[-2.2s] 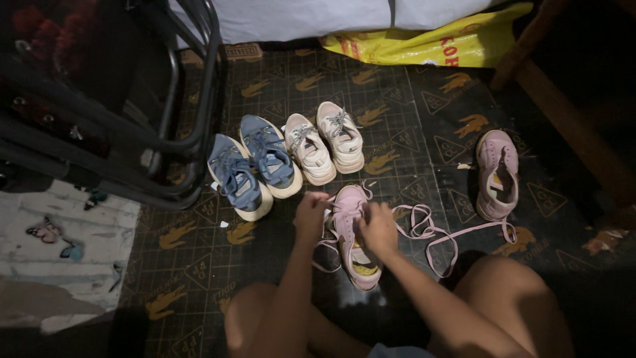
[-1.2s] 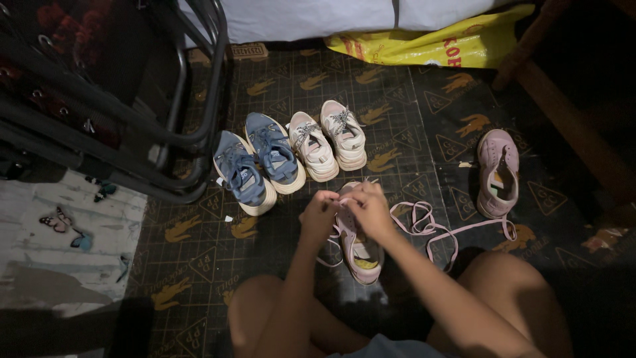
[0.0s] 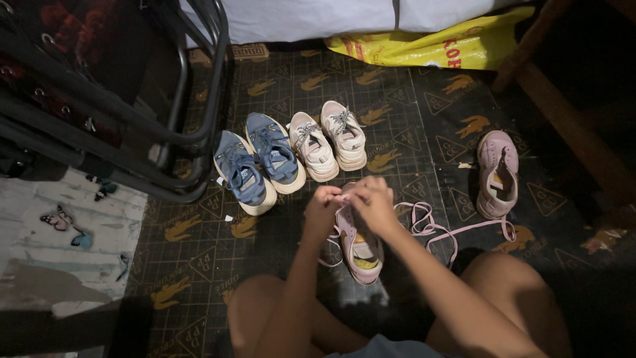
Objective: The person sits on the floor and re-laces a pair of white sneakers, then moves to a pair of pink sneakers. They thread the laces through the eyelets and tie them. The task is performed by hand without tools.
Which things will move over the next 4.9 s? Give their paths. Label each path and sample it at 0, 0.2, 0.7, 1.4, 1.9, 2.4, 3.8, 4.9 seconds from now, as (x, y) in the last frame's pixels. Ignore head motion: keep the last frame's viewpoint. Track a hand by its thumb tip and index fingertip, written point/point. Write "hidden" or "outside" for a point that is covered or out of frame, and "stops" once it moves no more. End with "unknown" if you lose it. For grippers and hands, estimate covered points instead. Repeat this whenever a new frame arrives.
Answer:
right hand: (349, 199)/(347, 195) (358, 196)/(356, 188) (356, 194)/(355, 190) (354, 187)/(353, 190) (352, 190)/(351, 194) (347, 198)/(348, 203) (355, 197)/(357, 194) (351, 201)/(351, 204)

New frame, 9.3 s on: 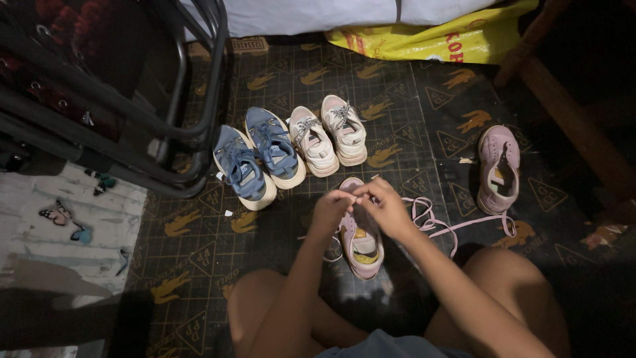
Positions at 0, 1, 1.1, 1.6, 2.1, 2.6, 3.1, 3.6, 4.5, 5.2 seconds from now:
pink shoelace: (354, 200) (356, 202) (358, 201) (364, 205) (339, 208) (366, 200) (368, 199) (367, 199) (368, 205) (367, 198)
left hand: (352, 199)/(353, 200) (354, 204)/(354, 204) (352, 204)/(351, 202) (359, 206)/(359, 207) (334, 190)/(332, 191) (360, 201)/(360, 201) stops
right hand: (360, 200)/(357, 195) (363, 204)/(365, 201) (368, 201)/(368, 197) (367, 213)/(372, 201) (365, 215)/(373, 202) (375, 205)/(370, 205) (374, 205)/(368, 204) (375, 206)/(369, 202) (369, 211)/(370, 203) (370, 198)/(370, 195)

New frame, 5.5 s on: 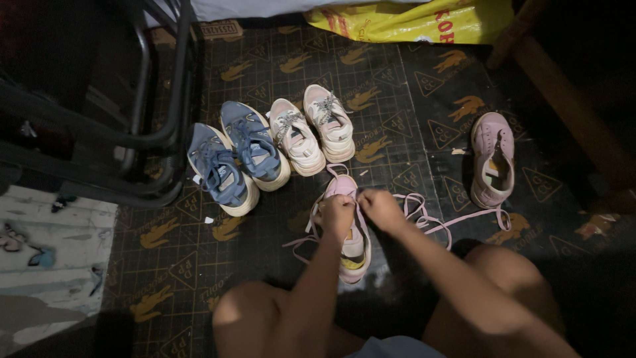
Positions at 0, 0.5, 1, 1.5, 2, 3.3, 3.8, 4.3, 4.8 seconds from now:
pink shoelace: (355, 201) (353, 200) (347, 207) (347, 209) (347, 212) (354, 200) stops
right hand: (359, 201)/(359, 199) (359, 207)/(357, 196) (354, 208)/(355, 206) (354, 212)/(357, 208) (352, 217)/(356, 211) (364, 208)/(356, 205) stops

